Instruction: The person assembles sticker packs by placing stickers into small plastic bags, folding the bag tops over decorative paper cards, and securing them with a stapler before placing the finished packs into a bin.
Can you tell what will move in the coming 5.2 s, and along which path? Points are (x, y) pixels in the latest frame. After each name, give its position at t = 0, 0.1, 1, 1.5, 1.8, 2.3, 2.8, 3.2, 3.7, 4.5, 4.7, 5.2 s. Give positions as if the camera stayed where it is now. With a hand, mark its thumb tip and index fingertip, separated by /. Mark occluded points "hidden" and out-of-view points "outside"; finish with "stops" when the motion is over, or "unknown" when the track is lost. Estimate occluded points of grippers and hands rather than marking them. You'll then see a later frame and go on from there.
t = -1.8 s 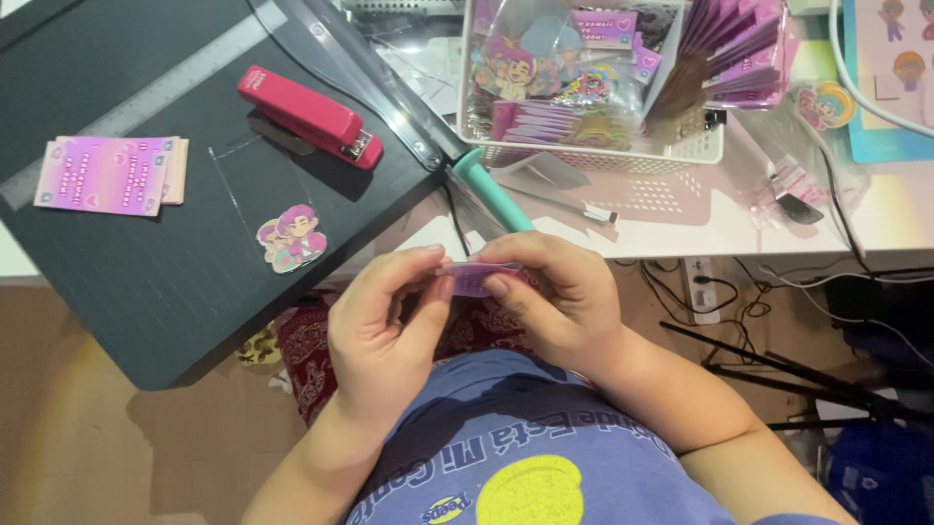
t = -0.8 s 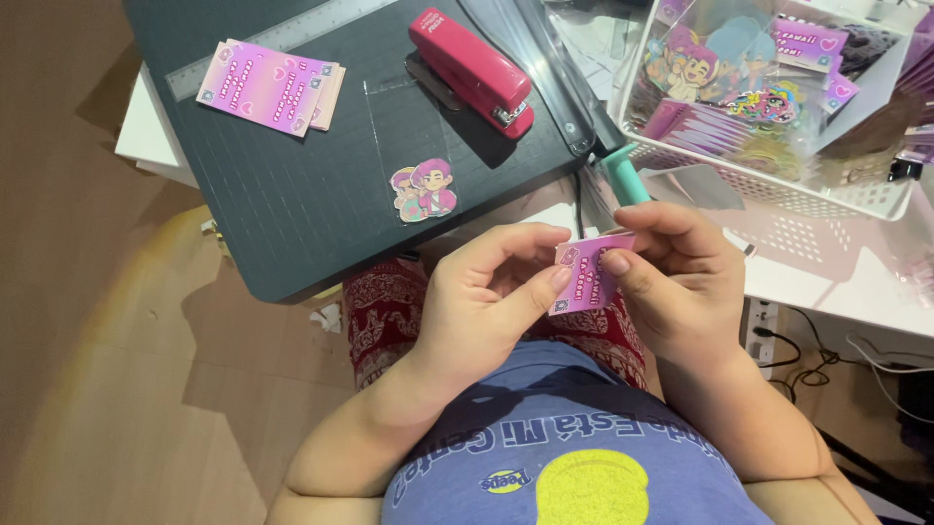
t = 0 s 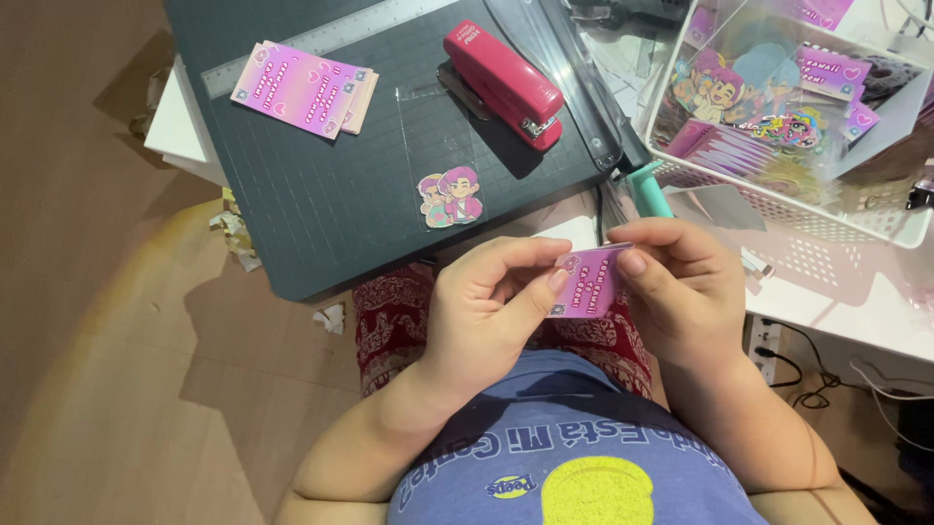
pink printed header card: (587, 281) (579, 281) (576, 288) (570, 296) (570, 298) (571, 298) (568, 300) (569, 295) (551, 295) (567, 289) stops
left hand: (565, 274)/(565, 246) (558, 269)/(559, 245) (533, 264)/(542, 262) (550, 283)/(551, 270) (553, 286)/(553, 272) (555, 280)/(557, 271) (548, 279)/(555, 276) (537, 272)/(545, 268) (524, 272)/(519, 242) (538, 272)/(541, 265) stops
right hand: (626, 256)/(626, 229) (613, 255)/(616, 237) (573, 290)/(581, 282) (575, 290)/(576, 297) (576, 289)/(579, 299) (578, 288)/(582, 299) (608, 274)/(598, 306) (613, 263)/(610, 305) (583, 282)/(561, 274) (552, 292)/(562, 295) stops

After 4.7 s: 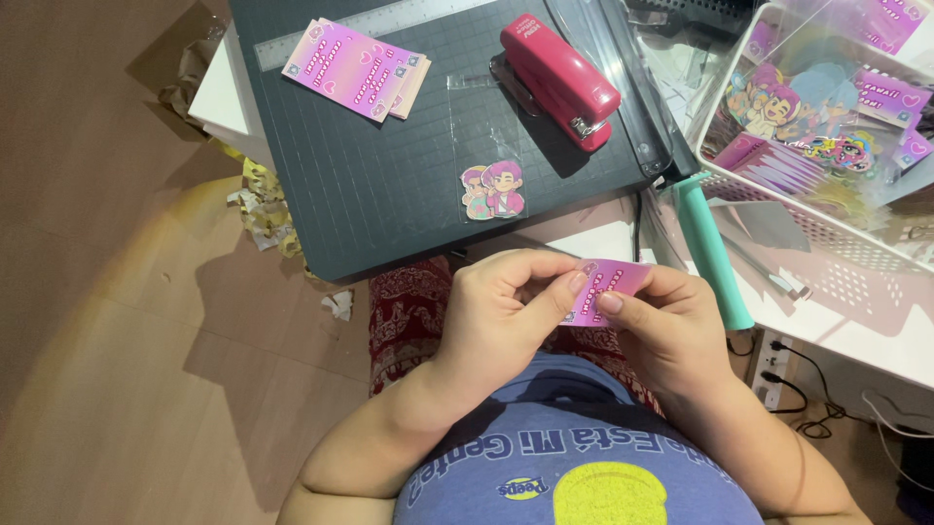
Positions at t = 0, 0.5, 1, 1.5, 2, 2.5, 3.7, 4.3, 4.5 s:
pink printed header card: (604, 292) (604, 292) (599, 294) (608, 292) (579, 308) (564, 300) (438, 203) stops
clear plastic bag with cartoon sticker: (487, 155) (487, 155) (487, 155) (487, 155) (487, 155) (487, 155) (597, 220) (588, 269) (589, 269)
left hand: (581, 273)/(586, 264) (581, 277)/(583, 264) (581, 277)/(583, 268) (582, 287)/(577, 280) (581, 281)/(582, 289) (541, 266)/(543, 275) (422, 163)/(422, 156) (555, 258)/(551, 245) (578, 278)/(599, 274)
right hand: (588, 294)/(599, 300) (588, 295)/(599, 298) (636, 276)/(622, 288) (639, 270)/(634, 274) (592, 296)/(581, 298) (579, 289)/(585, 299) (635, 242)/(653, 230) (599, 294)/(612, 273) (574, 284)/(577, 273)

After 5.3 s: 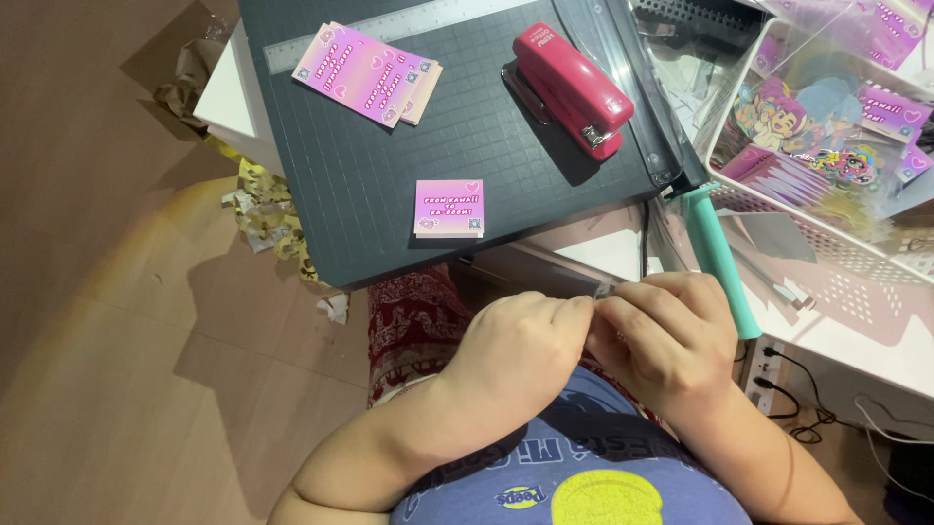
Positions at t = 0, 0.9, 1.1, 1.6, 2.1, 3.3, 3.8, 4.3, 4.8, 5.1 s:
pink printed header card: (450, 209) (450, 209) (450, 209) (450, 209) (450, 209) (450, 209) (543, 159) (548, 138) stops
clear plastic bag with cartoon sticker: (601, 293) (488, 253) (487, 251) (502, 252) (626, 346) (602, 287) (617, 233) (567, 205) stops
left hand: (566, 324)/(569, 334) (438, 242)/(451, 227) (452, 248)/(466, 234) (466, 254)/(479, 243) (621, 306)/(640, 306) (468, 223)/(533, 146) (517, 170)/(547, 126) (538, 161)/(530, 143) (525, 136)/(554, 101) (540, 155)/(554, 119)
right hand: (592, 315)/(606, 309) (627, 272)/(618, 258) (658, 258)/(656, 233) (785, 311)/(736, 292) (632, 339)/(580, 281) (620, 292)/(622, 277) (628, 243)/(638, 225) (576, 179)/(571, 173) (584, 195)/(571, 177) (590, 199)/(575, 180)

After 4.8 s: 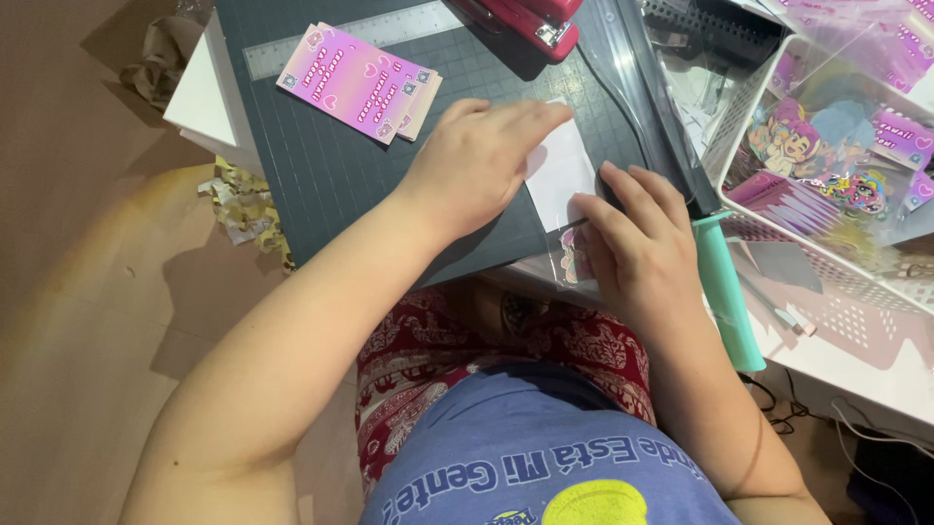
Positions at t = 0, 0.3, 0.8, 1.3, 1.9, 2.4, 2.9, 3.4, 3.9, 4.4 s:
left hand: (531, 152)/(564, 117) (548, 175)/(563, 136) (547, 178)/(548, 170) (546, 182)/(551, 168) (517, 159)/(547, 165) (518, 158)/(547, 165) (517, 159)/(548, 165) (520, 160)/(548, 168) (538, 153)/(545, 165) (547, 178)/(545, 162)
right hand: (593, 219)/(581, 199) (600, 223)/(584, 202) (589, 269)/(602, 222) (583, 269)/(578, 244) stops

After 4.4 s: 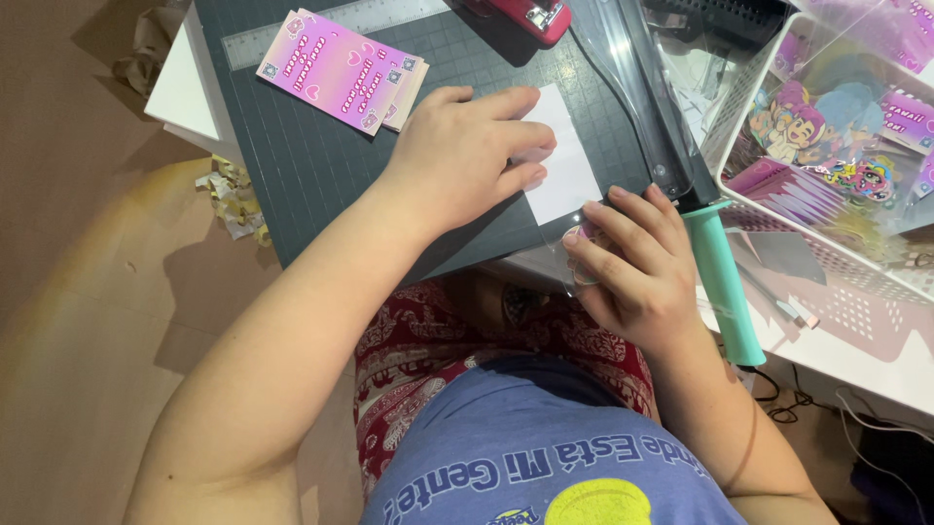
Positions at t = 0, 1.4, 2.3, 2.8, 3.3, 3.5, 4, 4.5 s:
clear plastic bag with cartoon sticker: (582, 223) (583, 224) (583, 224) (581, 224) (559, 237) (563, 238) (567, 233) (567, 241)
left hand: (540, 169)/(538, 153) (546, 168)/(542, 154) (541, 144)/(528, 138) (526, 166)/(533, 143) (529, 171)/(536, 137) (527, 173)/(532, 146) (527, 171)/(542, 149) (535, 148)/(515, 114)
right hand: (581, 260)/(569, 242) (581, 258)/(578, 250) (581, 258)/(577, 250) (569, 320)/(578, 260) (555, 169)/(534, 140) (578, 156)/(559, 136) (588, 160)/(576, 123) (580, 167)/(575, 129)

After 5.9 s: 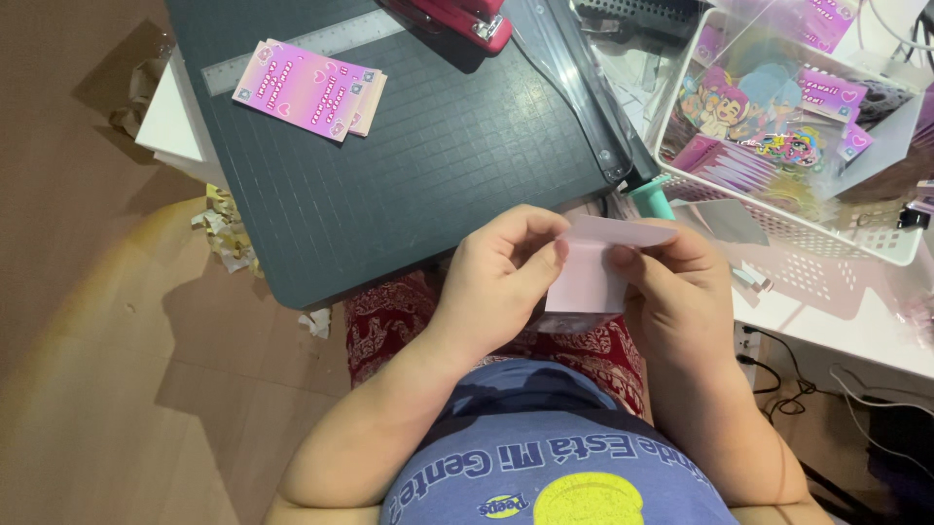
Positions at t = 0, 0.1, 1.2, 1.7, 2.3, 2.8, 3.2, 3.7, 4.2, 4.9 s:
pink printed header card: (595, 262) (594, 266) (598, 283) (608, 276) (626, 261) (625, 260) (623, 262) (600, 282) (608, 269) (580, 257)
clear plastic bag with cartoon sticker: (578, 316) (578, 320) (590, 329) (603, 328) (609, 317) (606, 314) (606, 312) (585, 327) (596, 325) (568, 312)
left hand: (560, 241)/(574, 232) (556, 240)/(571, 233) (588, 257)/(586, 263) (559, 246)/(574, 248) (583, 308)/(592, 271) (584, 309)/(592, 272) (591, 306)/(595, 272) (587, 247)/(594, 251) (593, 288)/(587, 302) (563, 274)/(560, 292)
right hand: (612, 249)/(624, 237) (617, 255)/(626, 241) (629, 292)/(639, 221) (629, 292)/(645, 231) (647, 277)/(669, 218) (642, 277)/(672, 219) (640, 278)/(672, 225) (627, 276)/(626, 232) (646, 237)/(638, 255) (626, 233)/(600, 207)

